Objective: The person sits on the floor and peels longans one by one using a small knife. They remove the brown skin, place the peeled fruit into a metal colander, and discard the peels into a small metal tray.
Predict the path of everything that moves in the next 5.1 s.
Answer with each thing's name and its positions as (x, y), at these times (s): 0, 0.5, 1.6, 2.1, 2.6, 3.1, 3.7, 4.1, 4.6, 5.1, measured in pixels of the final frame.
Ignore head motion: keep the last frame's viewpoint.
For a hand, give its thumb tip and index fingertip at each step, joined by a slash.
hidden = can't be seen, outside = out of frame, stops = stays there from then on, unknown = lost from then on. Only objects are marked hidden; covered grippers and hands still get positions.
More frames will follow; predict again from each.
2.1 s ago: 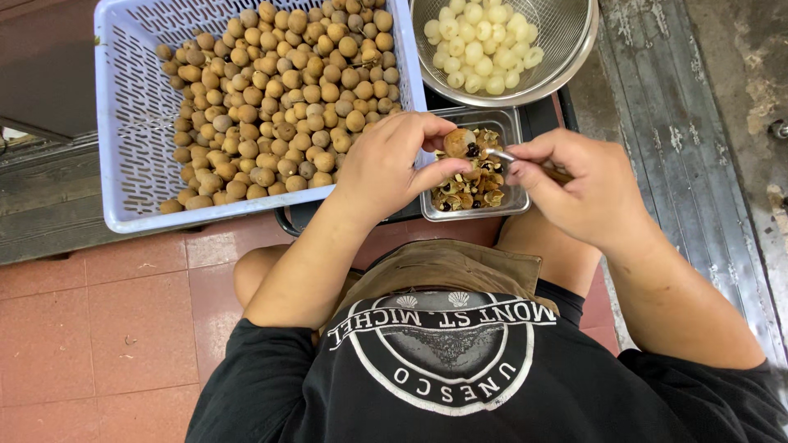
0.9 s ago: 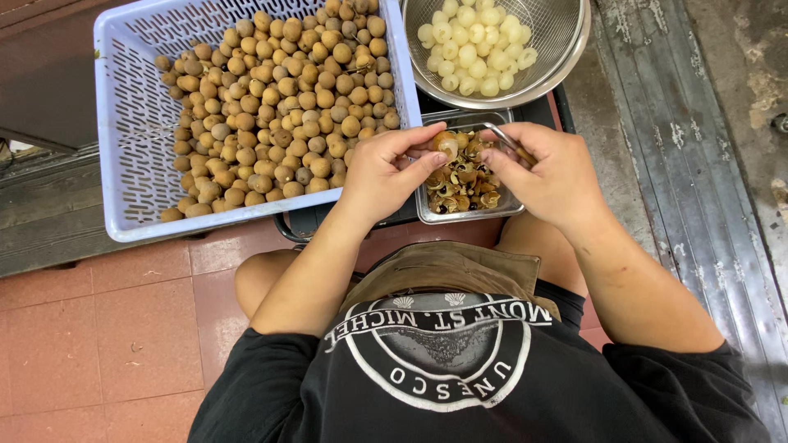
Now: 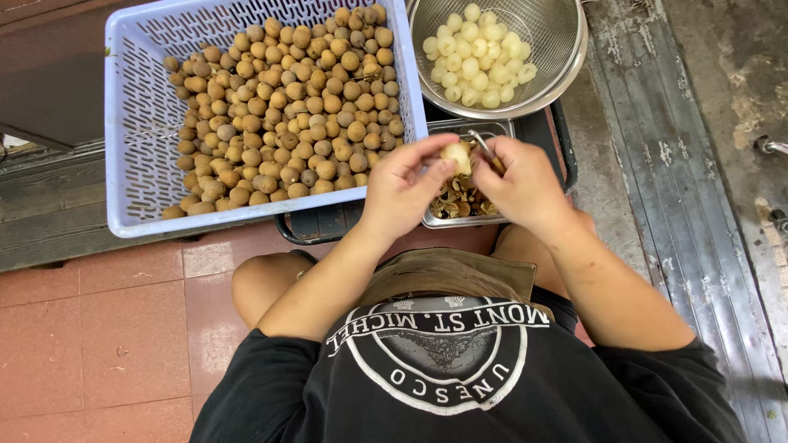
small metal knife: (488, 150) (475, 166) hidden (521, 72) (480, 146) (473, 157) (462, 172) stops
longan fruit: hidden hidden hidden hidden hidden (306, 75) (443, 156) (440, 156) (460, 190) (455, 177)
left hand: (450, 167)/(453, 140) (450, 170)/(450, 137) (430, 156)/(443, 144) (362, 99)/(370, 87) (297, 98)/(299, 85) (308, 78)/(307, 58) (432, 154)/(451, 142) (432, 154)/(452, 145) (454, 174)/(467, 186) (444, 167)/(458, 178)
right hand: (476, 164)/(479, 163) (488, 178)/(470, 135) (472, 175)/(459, 149) (531, 78)/(529, 34) (488, 157)/(474, 124) (530, 133)/(515, 109) (473, 182)/(446, 146) (466, 174)/(444, 146) (491, 149)/(479, 131) (478, 185)/(452, 158)

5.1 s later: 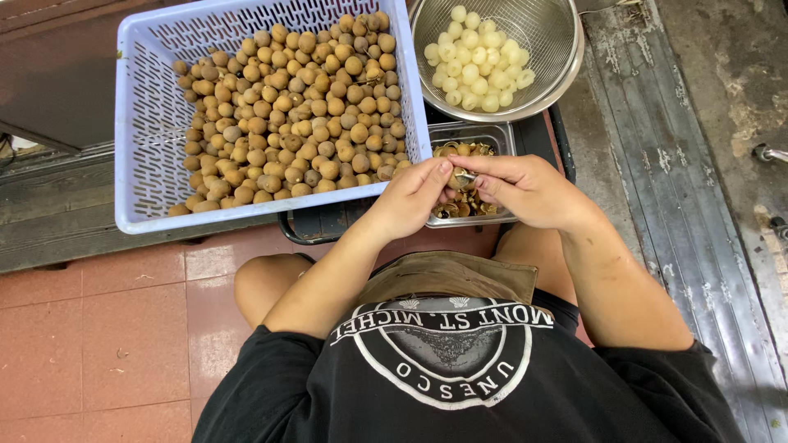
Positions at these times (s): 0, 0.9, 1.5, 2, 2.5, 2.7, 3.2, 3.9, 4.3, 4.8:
small metal knife: (469, 176) (471, 165) (464, 162) (469, 160) (452, 177) (460, 165) (455, 167) (480, 155) (491, 135) (482, 168)
longan fruit: (457, 177) (451, 156) (449, 158) (449, 154) (444, 171) (450, 160) (446, 161) (452, 157) (452, 153) (436, 133)
left hand: (446, 167)/(460, 179) (446, 167)/(451, 140) (445, 160)/(453, 142) (442, 147)/(449, 139) (452, 136)/(439, 191) (443, 143)/(441, 170) (434, 124)/(456, 170) (448, 169)/(455, 130) (438, 159)/(449, 139) (436, 148)/(433, 116)
right hand: (479, 185)/(455, 158) (481, 178)/(477, 174) (470, 173)/(473, 162) (473, 175)/(484, 169) (469, 183)/(473, 176) (470, 178)/(471, 164) (465, 166)/(458, 186) (468, 164)/(467, 146) (473, 143)/(472, 142) (477, 177)/(475, 142)

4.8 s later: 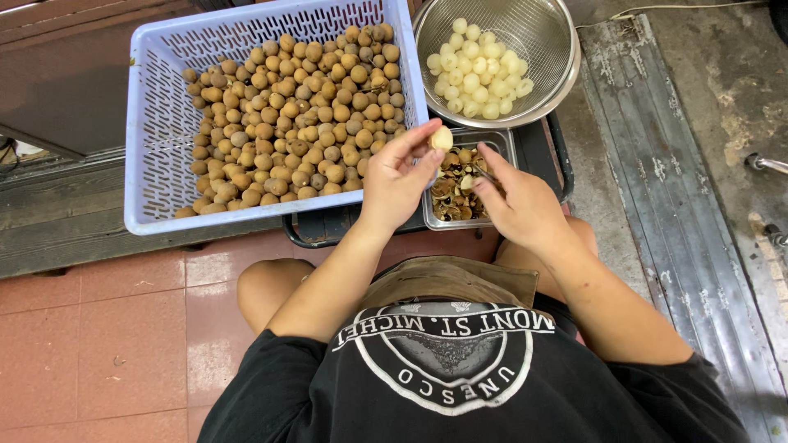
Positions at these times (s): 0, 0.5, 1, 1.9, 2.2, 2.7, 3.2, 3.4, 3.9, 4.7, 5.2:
small metal knife: (485, 175) hidden hidden (452, 162) (442, 174) hidden hidden hidden hidden (490, 179) (495, 174)
longan fruit: (441, 139) (461, 161) (487, 147) hidden hidden hidden hidden hidden hidden hidden hidden
longan fruit: hidden hidden hidden (268, 108) (392, 139) (431, 159) (436, 158) (440, 162) (449, 171) (454, 163) (459, 169)
left hand: (440, 154)/(438, 123) (451, 167)/(454, 149) (449, 148)/(463, 141) (267, 122)/(275, 98) (381, 145)/(400, 126) (425, 165)/(431, 149) (436, 165)/(433, 157) (442, 165)/(438, 162) (444, 167)/(438, 170) (453, 177)/(451, 149) (466, 183)/(462, 157)
right hand: (480, 183)/(479, 148) (474, 175)/(459, 144) (504, 144)/(498, 118) (470, 179)/(453, 156) (452, 182)/(427, 146) (465, 184)/(434, 148) (463, 175)/(443, 147) (464, 177)/(445, 151) (464, 182)/(450, 160) (505, 191)/(499, 176) (511, 185)/(492, 162)

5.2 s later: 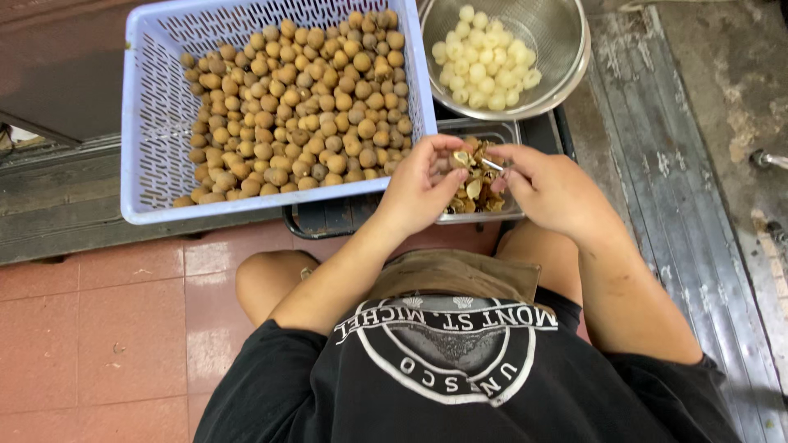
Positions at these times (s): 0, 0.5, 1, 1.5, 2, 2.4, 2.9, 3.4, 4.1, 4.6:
small metal knife: (494, 165) (504, 164) (495, 165) (486, 174) (482, 168) (472, 177) (470, 177) (470, 183) (472, 180) (470, 170)
longan fruit: (458, 160) (468, 165) (465, 163) (461, 165) (459, 161) (458, 175) (458, 176) (453, 185) hidden hidden
left hand: (465, 174)/(461, 147) (473, 181)/(471, 152) (464, 175)/(472, 146) (457, 173)/(475, 148) (459, 169)/(471, 150) (454, 170)/(468, 173) (458, 169)/(463, 167) (448, 150)/(461, 191) (462, 173)/(458, 176) (459, 148)/(455, 171)
right hand: (510, 176)/(491, 153) (513, 183)/(508, 162) (505, 177)/(506, 162) (496, 186)/(499, 176) (490, 181)/(493, 169) (482, 192)/(484, 183) (479, 189)/(488, 183) (482, 192)/(496, 198) (483, 190)/(490, 185) (488, 194)/(484, 184)

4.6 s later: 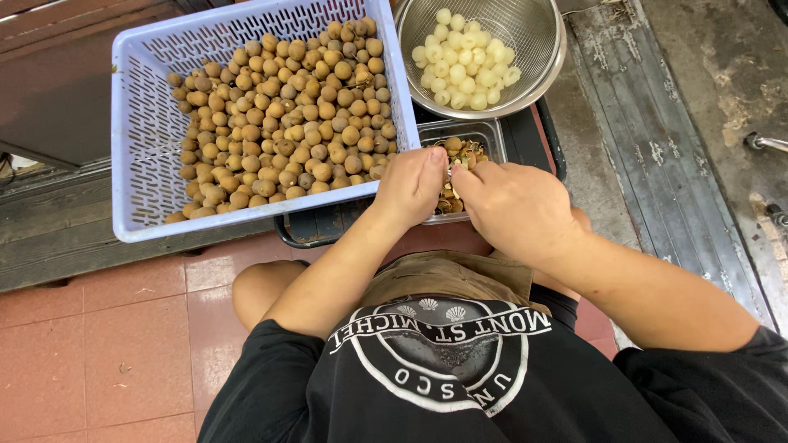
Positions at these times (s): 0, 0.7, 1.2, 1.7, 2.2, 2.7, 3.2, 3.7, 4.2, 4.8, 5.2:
small metal knife: (451, 171) (449, 178) (455, 166) (481, 146) (480, 154) (496, 134) (466, 144) (466, 146) (476, 149) (475, 147) (459, 162)
longan fruit: hidden (438, 172) (431, 161) (440, 160) (443, 166) (447, 154) (439, 149) stops
left hand: (439, 149)/(439, 172) (426, 132)/(445, 169) (426, 137)/(436, 177) (439, 169)/(444, 135) (437, 169)/(444, 146) (435, 153)/(449, 138) (440, 160)/(445, 133) (443, 159)/(449, 144) (438, 172)/(437, 126) (440, 168)/(451, 138) (450, 164)/(438, 146)
right hand: (470, 193)/(465, 183) (457, 174)/(456, 184) (463, 165)/(461, 176) (467, 161)/(463, 149) (456, 168)/(454, 158) (464, 152)/(462, 146) (460, 153)/(462, 141) (455, 161)/(457, 154) (461, 163)/(459, 145) (454, 156)/(455, 154) (443, 161)/(453, 146)

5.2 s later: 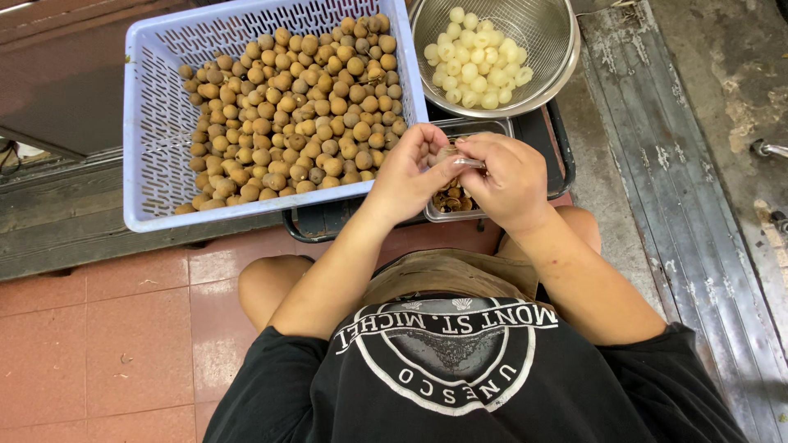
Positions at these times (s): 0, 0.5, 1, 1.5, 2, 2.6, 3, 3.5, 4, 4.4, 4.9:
small metal knife: (470, 162) (459, 175) (472, 152) (464, 146) (471, 146) (488, 146) (455, 159) (470, 152) (488, 135) (489, 142) (502, 133)
longan fruit: (447, 154) (438, 160) (446, 152) (447, 155) (440, 148) (447, 151) (448, 154) (449, 157) (455, 157) (458, 161) (464, 150)
left hand: (461, 164)/(448, 145) (449, 159)/(455, 144) (453, 152)/(459, 143) (451, 156)/(465, 141) (445, 158)/(454, 140) (443, 164)/(449, 139) (448, 169)/(453, 118) (442, 161)/(454, 147) (447, 159)/(457, 136) (451, 157)/(450, 147) (457, 131)/(468, 133)
right hand: (454, 160)/(465, 146) (453, 172)/(457, 155) (459, 157)/(467, 146) (463, 152)/(471, 144) (470, 148)/(479, 142) (474, 161)/(474, 142) (459, 168)/(457, 153) (465, 161)/(460, 155) (465, 148)/(464, 153) (468, 161)/(467, 153) (482, 140)/(483, 136)

